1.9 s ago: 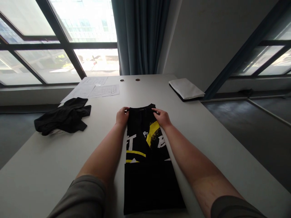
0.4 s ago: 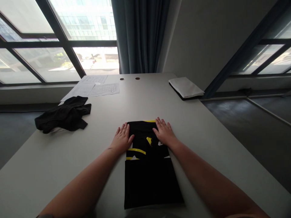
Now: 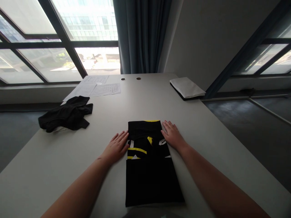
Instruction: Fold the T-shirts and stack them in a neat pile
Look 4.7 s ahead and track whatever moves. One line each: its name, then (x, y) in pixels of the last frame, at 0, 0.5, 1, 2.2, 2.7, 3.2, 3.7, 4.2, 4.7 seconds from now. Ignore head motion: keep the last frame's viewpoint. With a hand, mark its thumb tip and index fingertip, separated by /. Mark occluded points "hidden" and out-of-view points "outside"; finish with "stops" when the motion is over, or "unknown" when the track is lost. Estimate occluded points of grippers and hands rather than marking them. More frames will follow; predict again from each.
black T-shirt with yellow and white graphic: (150, 160) (148, 164) (152, 172) (151, 155) (150, 153) (151, 154) (153, 156) (152, 153) (152, 149)
left hand: (128, 144)/(130, 134) (131, 207)/(139, 182) (127, 189)/(142, 183) (132, 135)/(131, 134) (147, 147)/(146, 134) (140, 147)/(138, 133) (154, 139)/(152, 134) (154, 135)/(150, 135) (148, 129)/(145, 131)
right hand: (162, 130)/(161, 122) (167, 192)/(158, 178) (178, 184)/(164, 179) (164, 135)/(165, 135) (152, 149)/(153, 136) (158, 148)/(159, 136) (164, 138)/(163, 136) (165, 137)/(163, 127) (160, 138)/(153, 131)

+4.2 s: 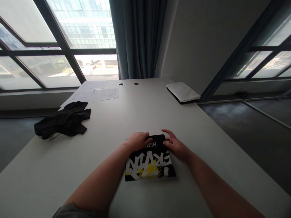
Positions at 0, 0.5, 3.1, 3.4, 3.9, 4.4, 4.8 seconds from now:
black T-shirt with yellow and white graphic: (150, 158) (150, 153) (186, 90) (186, 90) (184, 90) stops
left hand: (152, 139)/(148, 139) (146, 133)/(144, 135) (141, 131)/(141, 134) (142, 132)/(142, 134) (135, 128)/(136, 128) (66, 128)/(52, 125) (65, 127)/(61, 126)
right hand: (163, 141)/(161, 131) (158, 142)/(151, 135) (190, 96)/(194, 94) (181, 100)/(189, 97) (174, 111)/(178, 108) (165, 125)/(164, 120) (165, 125)/(164, 120)

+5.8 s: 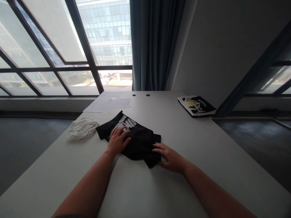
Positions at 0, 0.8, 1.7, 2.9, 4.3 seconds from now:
black Nike T-shirt: (132, 138) (134, 140) (145, 141) (150, 138) (159, 154)
right hand: (158, 162)/(152, 152) (163, 159)/(157, 157) (166, 142)/(167, 140) (179, 138)/(181, 137) (205, 169)/(197, 162)

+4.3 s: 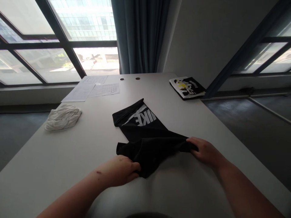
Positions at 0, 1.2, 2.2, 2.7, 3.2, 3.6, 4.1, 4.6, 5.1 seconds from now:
black Nike T-shirt: (150, 139) (150, 160) (145, 153) (143, 157) (138, 156) (140, 156) (138, 158) (137, 151) (137, 147)
left hand: (136, 172)/(138, 173) (132, 145)/(136, 141) (118, 130)/(115, 124) (102, 123)/(98, 125) (102, 124)/(101, 120) (117, 129)/(119, 123) (118, 125)/(116, 124) (122, 119)/(120, 113) (117, 118)/(115, 114)
right hand: (193, 147)/(186, 142) (168, 149)/(170, 145) (155, 126)/(152, 119) (175, 127)/(177, 127) (174, 127)/(176, 126) (184, 125)/(183, 125) (167, 124)/(168, 124) (170, 118)/(169, 116) (159, 116)/(159, 111)

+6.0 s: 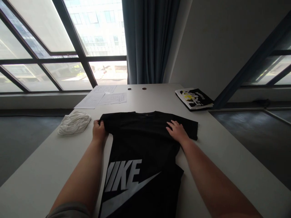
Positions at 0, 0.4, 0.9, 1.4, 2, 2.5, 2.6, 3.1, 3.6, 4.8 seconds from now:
black Nike T-shirt: (143, 157) (144, 158) (143, 156) (140, 147) (138, 152) (137, 153) (138, 154) (146, 164) (144, 162) (144, 156)
left hand: (102, 121)/(100, 120) (104, 120)/(99, 118) (121, 126)/(119, 121) (116, 119)/(115, 116) (116, 213)/(118, 196) (109, 184)/(116, 171) (108, 184)/(115, 170) (108, 182)/(115, 169) (122, 187)/(127, 171) (109, 123)/(102, 121)
right hand: (167, 127)/(167, 122) (168, 128)/(168, 123) (166, 127)/(167, 121) (173, 120)/(170, 121) (171, 169)/(166, 158) (185, 163)/(181, 162) (196, 167)/(194, 168) (192, 179)/(193, 182) (161, 177)/(156, 160) (185, 124)/(187, 122)

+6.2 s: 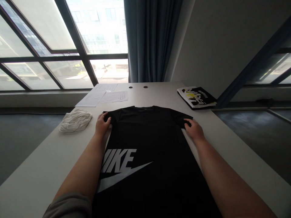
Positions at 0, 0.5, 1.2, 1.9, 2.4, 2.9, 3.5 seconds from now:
left hand: (110, 118)/(108, 113) (128, 128)/(128, 118) (128, 128)/(126, 120) (128, 127)/(127, 120) (130, 130)/(132, 124) (130, 128)/(130, 121) (132, 111)/(127, 109)
right hand: (186, 123)/(184, 120) (185, 124)/(183, 120) (180, 118)/(179, 111) (163, 130)/(160, 124) (162, 131)/(158, 128) (162, 128)/(160, 122) (159, 113)/(163, 109)

